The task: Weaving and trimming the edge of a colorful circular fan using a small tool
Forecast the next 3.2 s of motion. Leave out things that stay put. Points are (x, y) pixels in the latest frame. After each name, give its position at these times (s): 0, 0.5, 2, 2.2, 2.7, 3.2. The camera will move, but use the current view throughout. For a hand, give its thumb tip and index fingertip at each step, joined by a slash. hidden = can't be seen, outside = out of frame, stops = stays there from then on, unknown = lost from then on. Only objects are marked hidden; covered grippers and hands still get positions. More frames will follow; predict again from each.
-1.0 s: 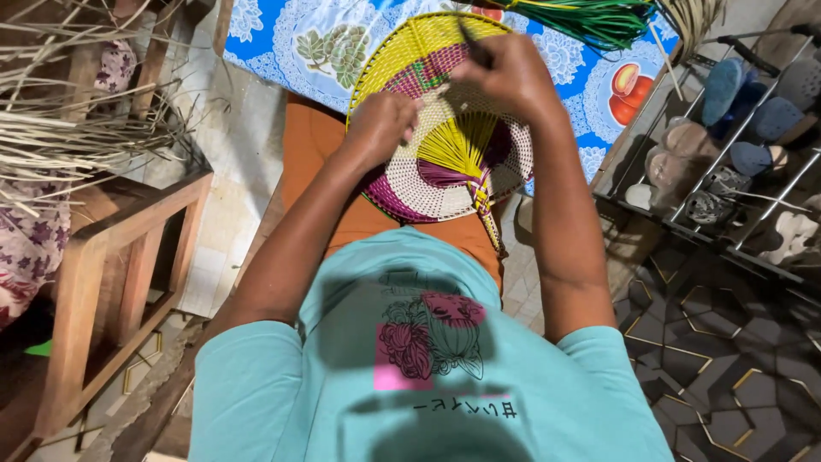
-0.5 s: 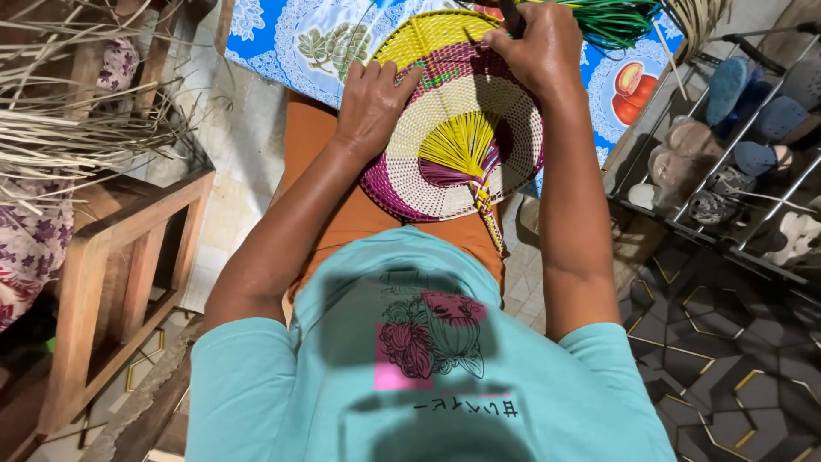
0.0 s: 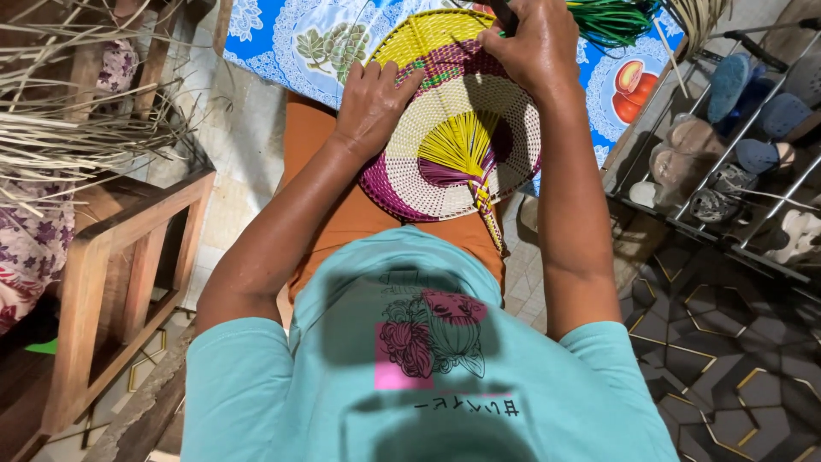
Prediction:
small dark knife: (504, 14) (500, 14) (452, 35) (472, 36) (472, 21) (458, 24)
left hand: (393, 80)/(419, 67) (394, 78)/(418, 66) (394, 83)/(388, 89) (402, 78)/(391, 86) (404, 84)/(398, 77) (389, 81)/(411, 67)
right hand: (488, 34)/(505, 30) (478, 40)/(502, 40) (435, 63)/(456, 44) (451, 55)/(448, 51) (450, 46)/(468, 41) (468, 40)/(475, 50)

